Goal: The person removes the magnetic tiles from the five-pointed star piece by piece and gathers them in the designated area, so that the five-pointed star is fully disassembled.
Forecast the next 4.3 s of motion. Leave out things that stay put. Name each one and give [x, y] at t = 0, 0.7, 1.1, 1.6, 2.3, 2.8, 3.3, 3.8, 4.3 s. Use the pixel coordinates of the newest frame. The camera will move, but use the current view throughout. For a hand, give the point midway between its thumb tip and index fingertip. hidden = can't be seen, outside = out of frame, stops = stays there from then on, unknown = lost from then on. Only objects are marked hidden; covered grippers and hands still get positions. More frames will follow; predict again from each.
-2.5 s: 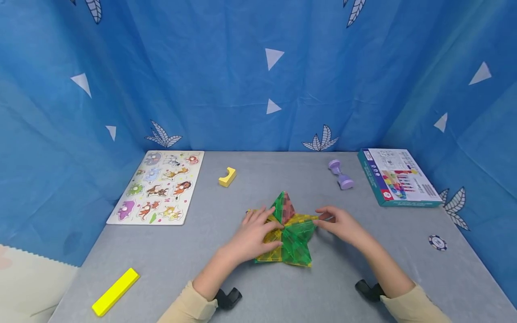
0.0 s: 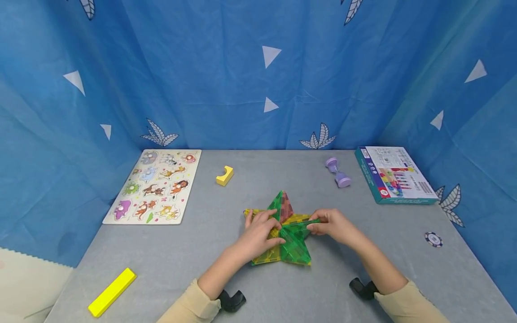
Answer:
green triangular magnetic tile: [301, 229] [306, 212] [322, 193] stops
purple triangular magnetic tile: hidden [306, 229] [306, 229] [306, 229] [306, 229] [309, 228] [316, 225] [348, 218] [365, 216]
right hand: [309, 229] [316, 213] [333, 193] [336, 193] [307, 221] [311, 217] [320, 217] [355, 211] [372, 212]

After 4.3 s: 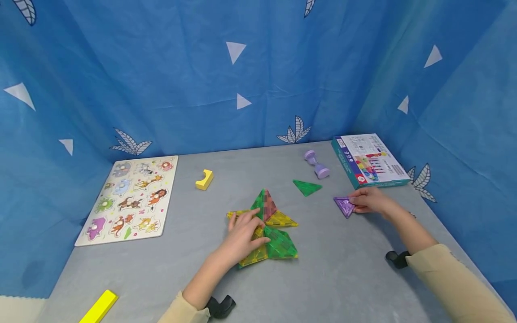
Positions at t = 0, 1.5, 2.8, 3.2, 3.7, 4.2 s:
yellow triangular magnetic tile: [280, 220] [278, 218] [280, 167] [279, 172] stops
right hand: [351, 200] [287, 224] [284, 168] [283, 168] [272, 203] [266, 205]

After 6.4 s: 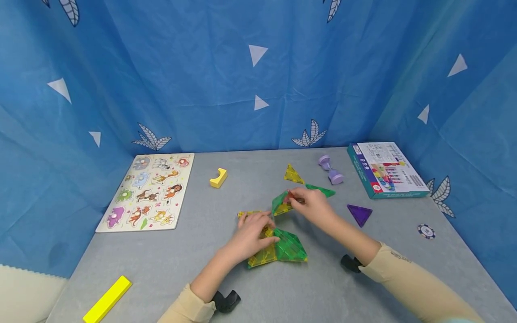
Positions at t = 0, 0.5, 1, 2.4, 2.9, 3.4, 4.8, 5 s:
pink triangular magnetic tile: [289, 198] [283, 197] [279, 198] [262, 174] stops
green triangular magnetic tile: [279, 202] [273, 199] [265, 199] [249, 196] [251, 196] [253, 194] [214, 219] [214, 220]
yellow triangular magnetic tile: [283, 209] [280, 207] [273, 208] [257, 203] [259, 204] [261, 206] [289, 194] [289, 193]
left hand: [276, 236] [273, 203] [265, 203] [250, 203] [252, 203] [252, 200] [211, 210] [227, 209]
right hand: [287, 201] [280, 201] [277, 202] [267, 166] [264, 193] [267, 207] [297, 188] [297, 195]

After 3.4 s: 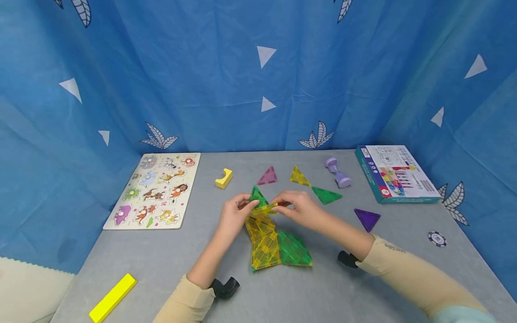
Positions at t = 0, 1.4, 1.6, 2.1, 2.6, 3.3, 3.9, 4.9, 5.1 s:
green triangular magnetic tile: [258, 196] [220, 223] stops
yellow triangular magnetic tile: [266, 209] [295, 197] stops
green triangular magnetic tile: [299, 246] [299, 246] [299, 246] [299, 246] [300, 249] [305, 237] [318, 231] [308, 224] [304, 223]
yellow triangular magnetic tile: hidden hidden hidden hidden hidden [310, 251] [316, 244] [307, 239] [302, 237]
left hand: [257, 202] [216, 211] [232, 210] [278, 236] [281, 243] [279, 243] [278, 244] [301, 224] [300, 231]
right hand: [272, 210] [303, 191] [303, 198] [288, 238] [287, 246] [297, 234] [310, 225] [300, 215] [296, 215]

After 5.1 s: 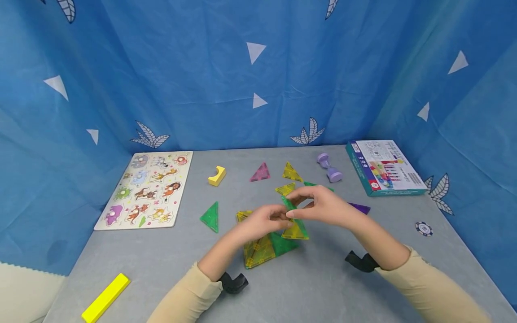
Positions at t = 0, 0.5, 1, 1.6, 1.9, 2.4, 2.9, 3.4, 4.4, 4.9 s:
green triangular magnetic tile: [296, 217] [303, 209] [330, 208] [325, 211] [324, 210] [325, 212] stops
yellow triangular magnetic tile: [294, 231] [279, 220] [245, 194] [245, 192] [242, 192] stops
green triangular magnetic tile: [282, 245] [282, 245] [282, 245] [282, 245] [282, 245] [282, 245] [282, 246] [282, 246] [361, 236] [378, 248]
left hand: [292, 226] [277, 212] [242, 190] [241, 187] [238, 187] [259, 201] [266, 236] stops
right hand: [288, 209] [295, 202] [320, 206] [322, 212] [322, 212] [298, 215] [273, 240] [273, 241] [359, 227] [375, 242]

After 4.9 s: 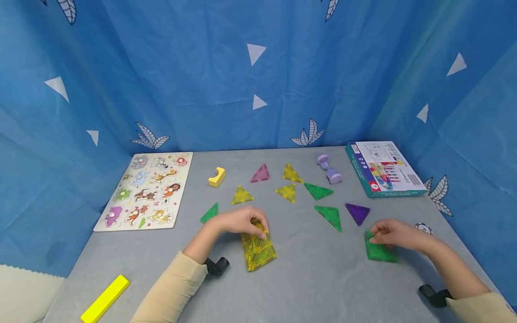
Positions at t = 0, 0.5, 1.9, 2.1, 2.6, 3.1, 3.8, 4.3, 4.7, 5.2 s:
yellow triangular magnetic tile: [266, 255] [266, 255] [279, 255] [282, 250] [290, 240] [294, 224] [315, 207] [332, 243] stops
teal-green triangular magnetic tile: hidden hidden [272, 258] [272, 256] [280, 250] [296, 244] [283, 220] [283, 217] [292, 219] [299, 216]
cluster of yellow magnetic tiles: [254, 240] [255, 240] [256, 249] stops
left hand: [266, 239] [265, 239] [265, 243] [265, 244] [266, 244] [279, 234] [280, 221] [281, 214] [292, 214] [294, 208]
right hand: [375, 243] [328, 224] [278, 247] [283, 243] [293, 233] [298, 216] [318, 201] [326, 235] [326, 228] [323, 230]

